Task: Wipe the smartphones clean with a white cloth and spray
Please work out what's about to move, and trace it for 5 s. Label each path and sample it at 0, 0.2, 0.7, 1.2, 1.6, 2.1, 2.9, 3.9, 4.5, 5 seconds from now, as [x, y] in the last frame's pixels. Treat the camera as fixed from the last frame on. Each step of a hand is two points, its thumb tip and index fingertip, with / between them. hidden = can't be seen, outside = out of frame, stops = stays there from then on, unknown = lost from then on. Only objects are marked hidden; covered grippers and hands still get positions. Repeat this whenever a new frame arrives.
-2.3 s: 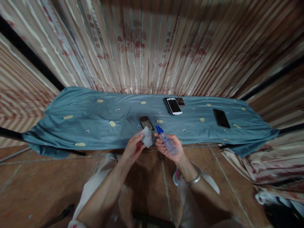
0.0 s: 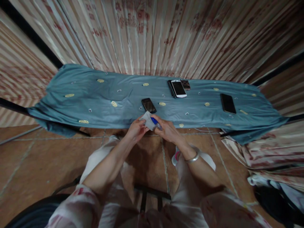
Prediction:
white cloth: [149, 121] [148, 120] [157, 126] [153, 120] [154, 113] [152, 111] [150, 108] [143, 108] [147, 111] [157, 157]
clear spray bottle with blue top: [157, 124] [158, 123] [166, 102] stops
small black smartphone: [149, 106] [149, 106] [149, 106] [149, 106] [149, 106] [148, 106] [144, 110] [143, 119] [144, 123] [155, 156]
left hand: [147, 120]/[149, 115] [146, 120]/[147, 114] [154, 122]/[153, 120] [149, 117]/[148, 114] [144, 113]/[144, 111] [143, 107]/[141, 104] [139, 106]/[142, 107] [140, 111]/[145, 111] [145, 118]/[147, 115] [155, 162]/[156, 151]
right hand: [157, 129]/[151, 116] [159, 128]/[153, 114] [166, 110]/[166, 98] [159, 108]/[151, 114] [156, 109]/[154, 111] unknown

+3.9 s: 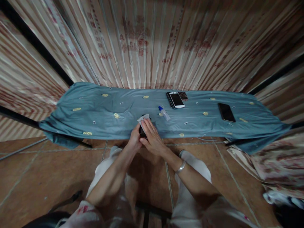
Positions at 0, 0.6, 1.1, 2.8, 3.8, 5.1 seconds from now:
white cloth: [143, 120] [147, 122] [156, 167] [146, 227] [150, 215] outside
small black smartphone: [143, 129] [145, 134] [156, 175] hidden [141, 226] [134, 219]
left hand: [141, 122]/[145, 122] [145, 128]/[147, 126] [155, 174]/[156, 162] unknown
right hand: [139, 139]/[141, 121] [142, 140]/[143, 125] [155, 186]/[155, 162] outside outside/[153, 193] outside

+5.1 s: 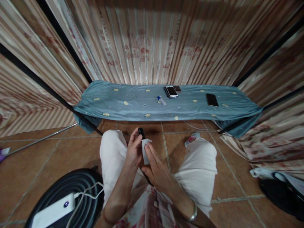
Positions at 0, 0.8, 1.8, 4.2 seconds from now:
white cloth: [145, 149] [154, 138] [156, 143] [142, 148]
small black smartphone: [142, 138] [150, 150] [152, 156] [143, 141]
left hand: [143, 135]/[138, 130] [150, 145]/[147, 134] [152, 148]/[154, 143] [139, 138]/[144, 137]
right hand: [143, 168]/[146, 147] [156, 151]/[153, 135] [162, 148]/[153, 139] [139, 176]/[140, 149]

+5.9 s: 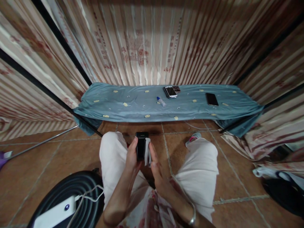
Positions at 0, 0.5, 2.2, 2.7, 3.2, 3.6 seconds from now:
white cloth: [147, 151] [157, 142] [141, 155] [145, 156] [153, 145] [153, 147]
small black smartphone: [142, 146] [150, 155] hidden [142, 149] [149, 155] [153, 159]
left hand: [138, 136]/[141, 138] [147, 145]/[151, 147] unknown
right hand: [152, 163]/[150, 145] [164, 140]/[151, 135] [140, 174]/[141, 150] [147, 172]/[149, 150] [153, 158]/[154, 140] [157, 154]/[151, 143]

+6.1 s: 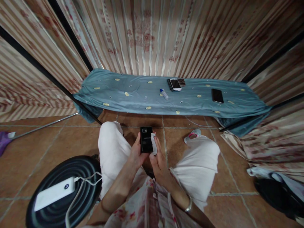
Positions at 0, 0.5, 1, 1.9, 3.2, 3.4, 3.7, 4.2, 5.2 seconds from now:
white cloth: [154, 144] [156, 131] [155, 136] [154, 136] [153, 138] [154, 137] [151, 143] [154, 136] [142, 147]
small black smartphone: [146, 140] [155, 146] [154, 150] [149, 143] [151, 148] [151, 145] [150, 144] [150, 147] [146, 139]
left hand: [142, 131]/[151, 132] [153, 138]/[159, 136] [155, 143]/[157, 139] [154, 146]/[150, 133] [150, 144]/[154, 144] [149, 145]/[154, 143] [147, 143]/[153, 141] [147, 146]/[154, 145] [140, 144]/[144, 142]
right hand: [152, 155]/[157, 138] [158, 139]/[155, 129] [159, 138]/[150, 135] [156, 143]/[155, 131] [157, 149]/[148, 139] [158, 146]/[149, 138] [155, 152]/[145, 144] [159, 143]/[150, 138] [143, 158]/[141, 141]

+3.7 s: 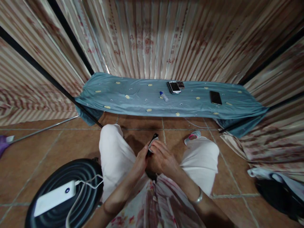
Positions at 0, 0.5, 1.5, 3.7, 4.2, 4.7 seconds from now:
white cloth: [152, 144] [155, 138] [143, 149] [147, 144] [145, 139] [149, 131]
small black smartphone: [152, 146] [151, 149] [147, 141] hidden [149, 137] [151, 146]
left hand: [148, 145]/[154, 143] [149, 147]/[155, 147] [141, 145]/[145, 143] unknown
right hand: [157, 153]/[147, 146] [160, 145]/[151, 139] [145, 160]/[143, 143] [151, 155]/[147, 142] [146, 152]/[142, 135] [153, 134]/[147, 127]

